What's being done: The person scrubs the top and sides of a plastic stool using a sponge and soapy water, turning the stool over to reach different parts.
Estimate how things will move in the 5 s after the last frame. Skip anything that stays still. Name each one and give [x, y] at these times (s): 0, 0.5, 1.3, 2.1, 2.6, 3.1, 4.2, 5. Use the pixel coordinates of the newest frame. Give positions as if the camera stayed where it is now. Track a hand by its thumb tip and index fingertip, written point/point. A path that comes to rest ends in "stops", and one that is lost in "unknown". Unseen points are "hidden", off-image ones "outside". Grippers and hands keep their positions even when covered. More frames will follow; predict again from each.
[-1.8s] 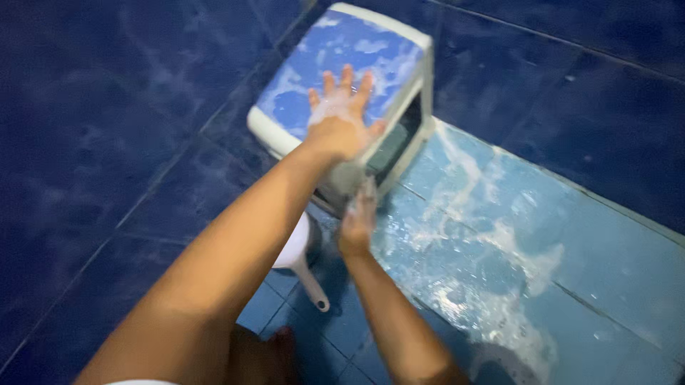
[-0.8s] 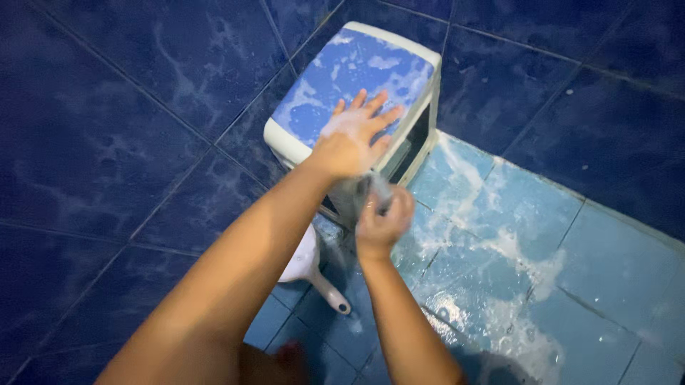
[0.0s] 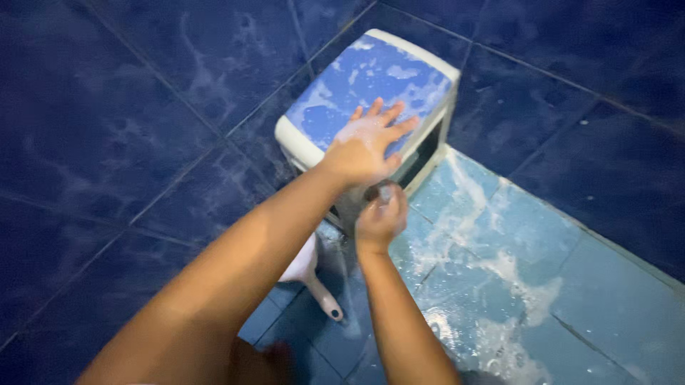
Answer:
soapy grey-green sponge: [380, 196] [372, 212] [413, 203] [432, 169] [445, 149] [435, 167] [383, 227] [379, 232]
left hand: [397, 162]/[416, 122] [394, 166]/[415, 121] [392, 178]/[418, 125] [395, 170]/[423, 115] [395, 169]/[423, 114] [400, 173]/[427, 117] [399, 171]/[427, 117] [394, 168]/[420, 116]
right hand: [378, 208]/[388, 198] [375, 223]/[381, 211] [409, 204]/[412, 204] [426, 181]/[423, 182] [445, 155]/[445, 151] [442, 162]/[444, 150] [391, 223]/[393, 214] [380, 234]/[383, 223]

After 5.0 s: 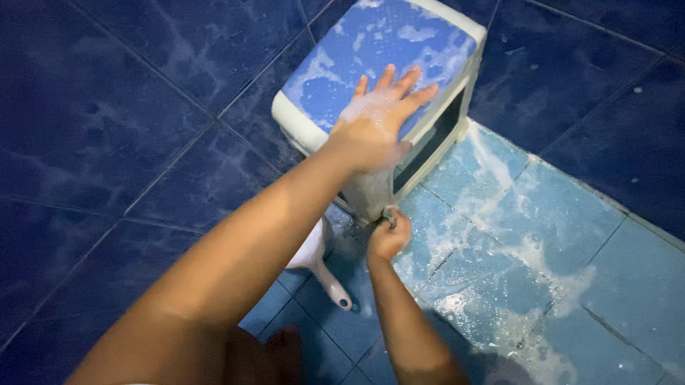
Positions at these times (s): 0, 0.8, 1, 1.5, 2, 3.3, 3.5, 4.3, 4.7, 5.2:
blue and white plastic stool: [382, 98] [381, 100] [395, 114] [395, 114] [400, 112] [394, 128] [397, 124] [395, 120] [393, 125] [387, 123]
soapy grey-green sponge: [389, 216] [396, 207] [396, 234] [384, 252] [417, 222] [440, 222] [434, 215] [431, 225] [429, 230] [452, 214]
left hand: [405, 148]/[436, 86] [407, 147]/[431, 95] [376, 166]/[380, 148] [339, 242]/[340, 236] [379, 206]/[380, 194] [428, 194]/[465, 114] [428, 192]/[465, 112] [428, 194]/[467, 115] [427, 193]/[464, 114] [431, 188]/[462, 105]
right hand: [389, 218]/[392, 206] [400, 204]/[405, 200] [398, 233]/[398, 228] [385, 236]/[377, 230] [426, 223]/[434, 212] [428, 212]/[447, 206] [424, 215]/[445, 207] [439, 220]/[436, 219] [434, 229]/[440, 223] [451, 212]/[453, 209]

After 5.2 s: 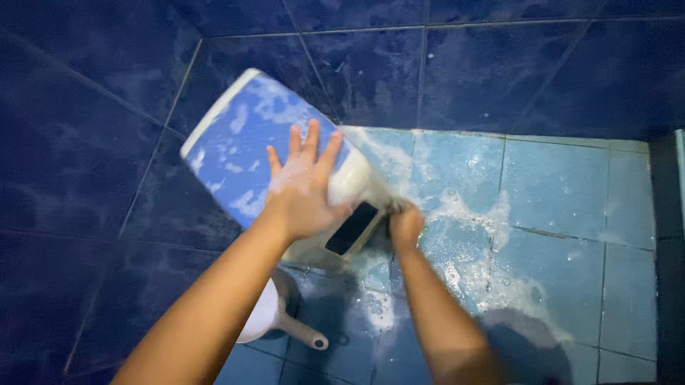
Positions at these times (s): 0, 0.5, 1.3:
soapy grey-green sponge: [397, 207] [389, 181] [384, 190]
right hand: [395, 206]/[395, 203] [391, 186]/[388, 180] [390, 196]/[386, 191]

